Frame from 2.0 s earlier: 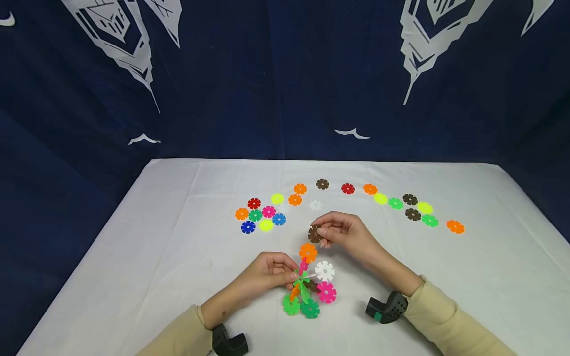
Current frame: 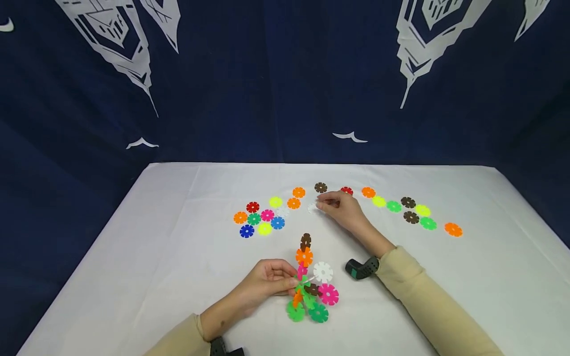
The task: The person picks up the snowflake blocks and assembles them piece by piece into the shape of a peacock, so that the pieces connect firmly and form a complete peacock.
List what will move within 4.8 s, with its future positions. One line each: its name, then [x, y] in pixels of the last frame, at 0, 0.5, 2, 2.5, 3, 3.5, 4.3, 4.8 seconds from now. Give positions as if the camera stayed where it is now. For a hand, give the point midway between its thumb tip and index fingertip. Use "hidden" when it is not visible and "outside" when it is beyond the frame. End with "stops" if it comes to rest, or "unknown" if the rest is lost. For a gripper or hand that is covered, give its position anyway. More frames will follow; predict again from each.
multicolored snowflake block assembly: [307, 288] [307, 282] [308, 284] [306, 286] [306, 282] [305, 273] [305, 274] [307, 278]
brown snowflake block: [305, 241] [301, 238] [298, 241] [298, 243] [296, 239] [278, 236] [276, 239] [280, 241]
white snowflake block: [313, 209] [313, 208] [306, 242] [306, 244] [304, 241] [285, 238] stops
red snowflake block: [346, 191] [346, 191] [346, 191] [346, 191] [346, 191] [346, 191] [346, 193] [322, 224]
right hand: [324, 203] [322, 208] [316, 240] [316, 243] [313, 240] [339, 199] [350, 192] [328, 219]

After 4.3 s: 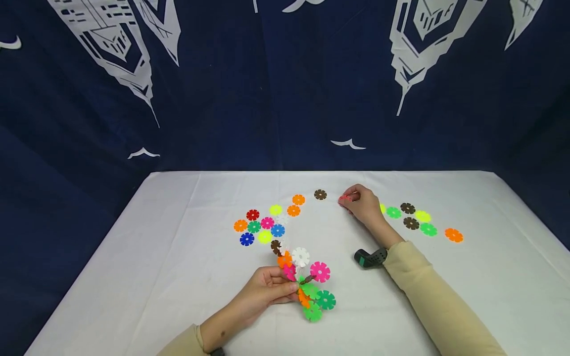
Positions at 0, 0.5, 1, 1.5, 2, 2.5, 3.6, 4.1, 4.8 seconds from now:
brown snowflake block: [276, 246] [280, 249] [291, 249] [289, 247] [284, 245] [283, 244] [283, 250] [280, 247] [285, 251]
white snowflake block: [283, 248] [287, 248] [298, 250] [298, 249] [293, 244] [292, 244] [291, 251] [289, 247] [293, 252]
red snowflake block: [345, 200] [321, 231] [312, 248] [317, 239] [319, 244] [316, 248] [314, 255] [313, 250] [316, 257]
right hand: [350, 198] [328, 226] [318, 241] [323, 235] [329, 241] [326, 247] [323, 255] [323, 251] [326, 261]

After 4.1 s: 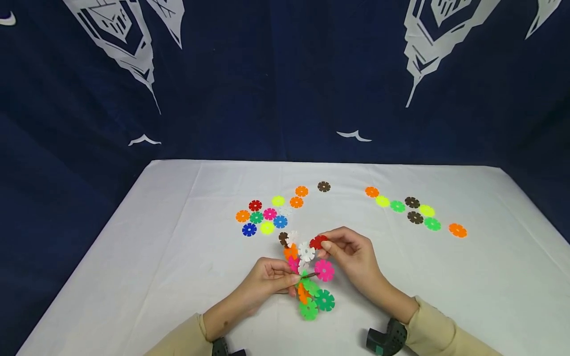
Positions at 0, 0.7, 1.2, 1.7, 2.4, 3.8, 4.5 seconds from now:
multicolored snowflake block assembly: [306, 277] [307, 283] [294, 274] [293, 278] [292, 282] [288, 276] [285, 278]
red snowflake block: [318, 242] [321, 249] [316, 250] [317, 249] [316, 254] [314, 253] [310, 258]
left hand: [305, 280] [307, 285] [303, 264] [304, 267] [304, 272] [299, 262] [300, 266]
right hand: [327, 243] [330, 253] [325, 252] [326, 252] [324, 259] [319, 258] [314, 256]

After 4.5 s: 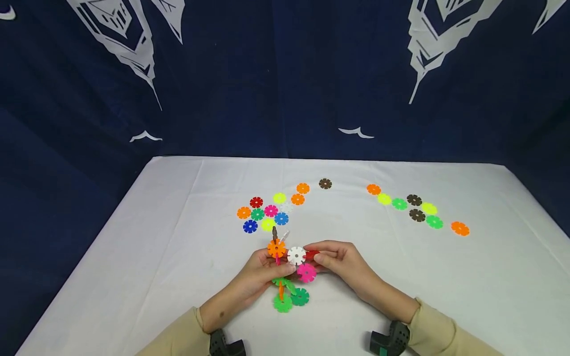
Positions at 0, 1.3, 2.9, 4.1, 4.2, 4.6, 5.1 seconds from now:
brown snowflake block: [274, 233] [269, 236] [280, 236] [271, 237] [274, 238] [277, 234] [295, 229]
white snowflake block: [284, 236] [278, 242] [289, 240] [280, 241] [282, 244] [286, 237] [301, 236]
left hand: [301, 263] [296, 255] [302, 259] [285, 271] [283, 274] [288, 268] [288, 267]
right hand: [315, 253] [314, 261] [386, 202] [320, 249] stops

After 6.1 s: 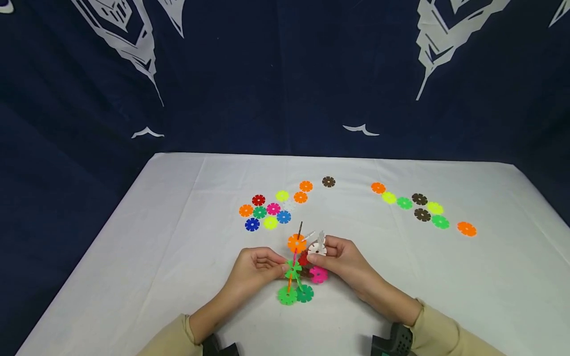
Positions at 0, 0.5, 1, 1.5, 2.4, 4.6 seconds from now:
brown snowflake block: [300, 228] [304, 230] [301, 233] [299, 230] [301, 232] [285, 229]
right hand: [314, 252] [312, 255] [309, 261] [311, 257] [309, 260] [460, 209]

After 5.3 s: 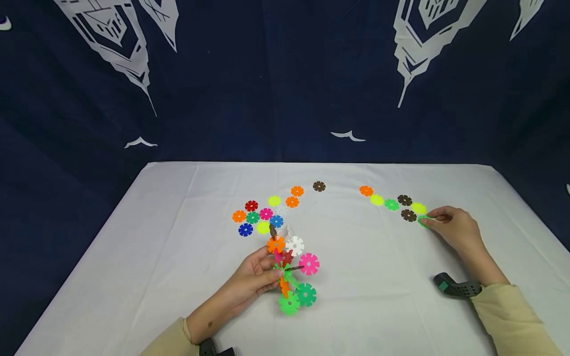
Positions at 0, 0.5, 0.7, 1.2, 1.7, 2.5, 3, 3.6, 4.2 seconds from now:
multicolored snowflake block assembly: [288, 270] [292, 275] [296, 282] [298, 285] [300, 288] [295, 294] [294, 287] stops
brown snowflake block: [273, 231] [276, 234] [284, 238] [286, 241] [289, 243] [287, 253] [288, 244] stops
red snowflake block: [287, 258] [291, 264] [296, 270] [298, 273] [300, 276] [296, 282] [296, 276] stops
light green snowflake block: [425, 222] [408, 211] [347, 234] [323, 248] [323, 249] [313, 259] [315, 254] [316, 261] [314, 259]
left hand: [291, 259] [295, 266] [298, 270] [300, 274] [302, 279] [301, 271] stops
right hand: [432, 219] [404, 212] [361, 231] [334, 248] [332, 248] [324, 260] [325, 256] [325, 264] [323, 259]

